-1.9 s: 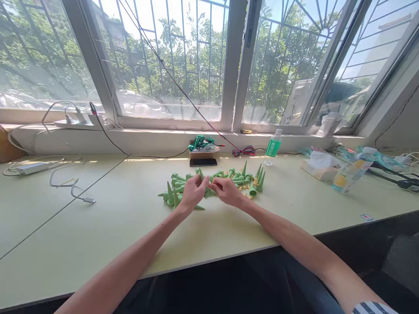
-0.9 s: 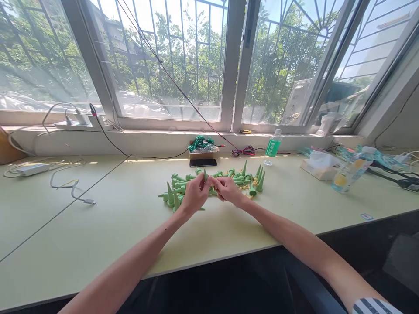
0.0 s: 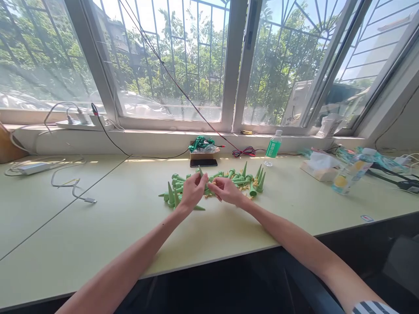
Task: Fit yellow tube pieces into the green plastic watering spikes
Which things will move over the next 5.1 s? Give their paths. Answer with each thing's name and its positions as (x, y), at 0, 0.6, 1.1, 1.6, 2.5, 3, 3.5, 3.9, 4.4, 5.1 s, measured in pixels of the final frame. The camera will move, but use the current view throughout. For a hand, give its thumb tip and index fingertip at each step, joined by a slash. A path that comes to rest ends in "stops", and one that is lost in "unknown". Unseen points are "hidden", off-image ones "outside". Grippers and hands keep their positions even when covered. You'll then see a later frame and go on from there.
green plastic watering spike: (202, 176) (204, 177) (205, 177) (204, 177) (205, 177) (207, 177) (208, 178) (209, 178) (210, 179) (201, 176)
left hand: (208, 174)/(206, 184) (209, 176)/(204, 186) (211, 176)/(205, 187) (212, 175)/(207, 186) (211, 175)/(207, 186) (212, 176)/(204, 188) (213, 179)/(203, 189) (213, 179)/(204, 190) (214, 180)/(216, 182) (208, 172)/(208, 179)
right hand: (208, 185)/(215, 191) (209, 183)/(220, 192) (210, 181)/(219, 194) (210, 182)/(219, 194) (211, 181)/(221, 193) (212, 180)/(219, 195) (211, 181)/(219, 196) (211, 180)/(219, 198) (212, 179)/(220, 196) (211, 181)/(211, 181)

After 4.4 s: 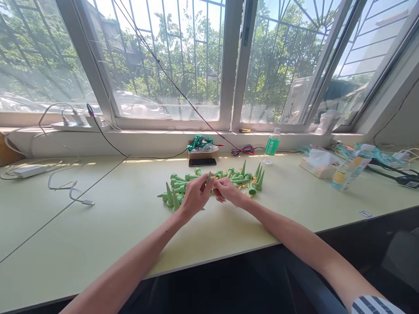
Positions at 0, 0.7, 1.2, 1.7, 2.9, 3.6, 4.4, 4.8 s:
green plastic watering spike: (209, 178) (199, 175) (199, 175) (202, 176) (206, 186) (207, 185) (212, 184) (206, 179)
left hand: (213, 180)/(215, 181) (206, 172)/(207, 178) (206, 172)/(207, 179) (207, 174)/(203, 186) (207, 174)/(212, 182) (209, 174)/(209, 184) (217, 183)/(208, 194) (211, 177)/(205, 188)
right hand: (211, 179)/(220, 195) (210, 181)/(210, 180) (209, 183)/(210, 188) (209, 183)/(219, 191) (209, 183)/(220, 194) (213, 178)/(220, 190) (213, 181)/(221, 194) (212, 178)/(218, 190)

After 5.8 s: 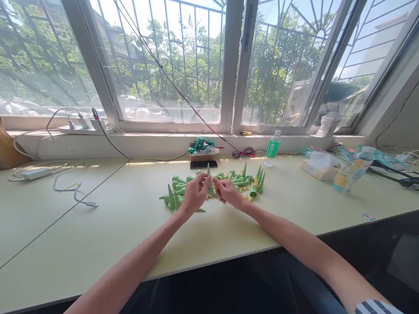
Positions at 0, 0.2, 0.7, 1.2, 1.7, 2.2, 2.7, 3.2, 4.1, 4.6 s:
green plastic watering spike: (209, 174) (210, 175) (211, 182) (206, 178) (211, 182) (209, 182) (207, 182) (207, 185) (206, 179) (208, 180)
left hand: (211, 178)/(210, 184) (215, 183)/(214, 185) (215, 185)/(216, 183) (214, 182)/(212, 183) (217, 187)/(214, 187) (216, 186)/(214, 185) (213, 187)/(210, 187) (212, 188)/(209, 190) (210, 182)/(209, 184) (213, 185)/(211, 186)
right hand: (214, 179)/(221, 195) (216, 176)/(222, 193) (216, 175)/(223, 191) (212, 182)/(218, 190) (213, 178)/(221, 192) (215, 178)/(219, 192) (213, 180)/(217, 192) (212, 180)/(215, 191) (212, 184)/(212, 189) (213, 182)/(218, 193)

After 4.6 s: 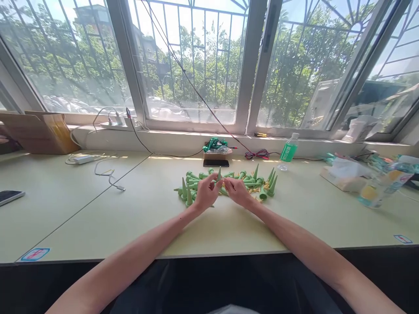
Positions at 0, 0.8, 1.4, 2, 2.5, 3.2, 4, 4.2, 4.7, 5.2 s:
right hand: (224, 180)/(228, 190) (221, 183)/(221, 183) (224, 180)/(231, 189) (224, 179)/(230, 191) (225, 179)/(225, 185) (224, 180)/(224, 187) (224, 179)/(223, 184) stops

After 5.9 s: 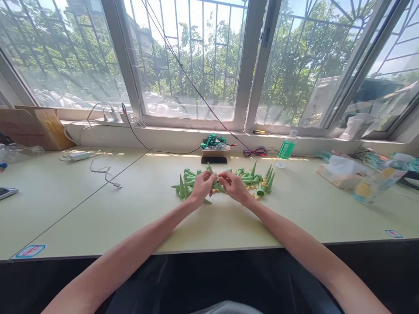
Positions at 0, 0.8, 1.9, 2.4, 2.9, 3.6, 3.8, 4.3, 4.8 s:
green plastic watering spike: (211, 173) (211, 172) (217, 178) (219, 178) (214, 171) (216, 172) (215, 173) (219, 174) (218, 175)
left hand: (218, 173)/(214, 179) (218, 173)/(216, 179) (222, 180)/(224, 175) (221, 180)/(227, 173) (221, 175)/(219, 172) (223, 177)/(222, 174) (223, 178)/(221, 175) (223, 181)/(223, 175) (225, 183)/(224, 170)
right hand: (220, 178)/(218, 179) (219, 178)/(221, 184) (222, 177)/(225, 186) (223, 172)/(227, 184) (219, 176)/(224, 185) (220, 176)/(224, 187) (220, 176)/(224, 187) (221, 172)/(228, 189) (222, 171)/(227, 188)

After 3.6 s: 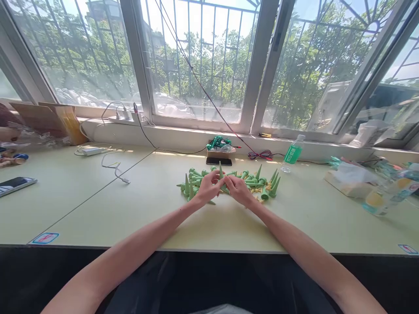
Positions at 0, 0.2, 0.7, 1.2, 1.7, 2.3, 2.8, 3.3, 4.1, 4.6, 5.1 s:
left hand: (228, 178)/(227, 175) (227, 179)/(226, 176) (228, 182)/(228, 176) (229, 184)/(229, 171) (225, 185)/(228, 174) (227, 187)/(227, 183) (229, 187)/(227, 185) (232, 183)/(228, 185) (233, 185)/(233, 182) (231, 188)/(231, 176) (226, 184)/(225, 178)
right hand: (225, 177)/(228, 188) (225, 177)/(228, 188) (226, 173)/(232, 190) (227, 172)/(232, 189) (222, 178)/(225, 190) (222, 181)/(231, 190) (223, 181)/(231, 191) (231, 173)/(233, 190) (233, 171)/(231, 187) (231, 171)/(232, 184) (224, 178)/(228, 186)

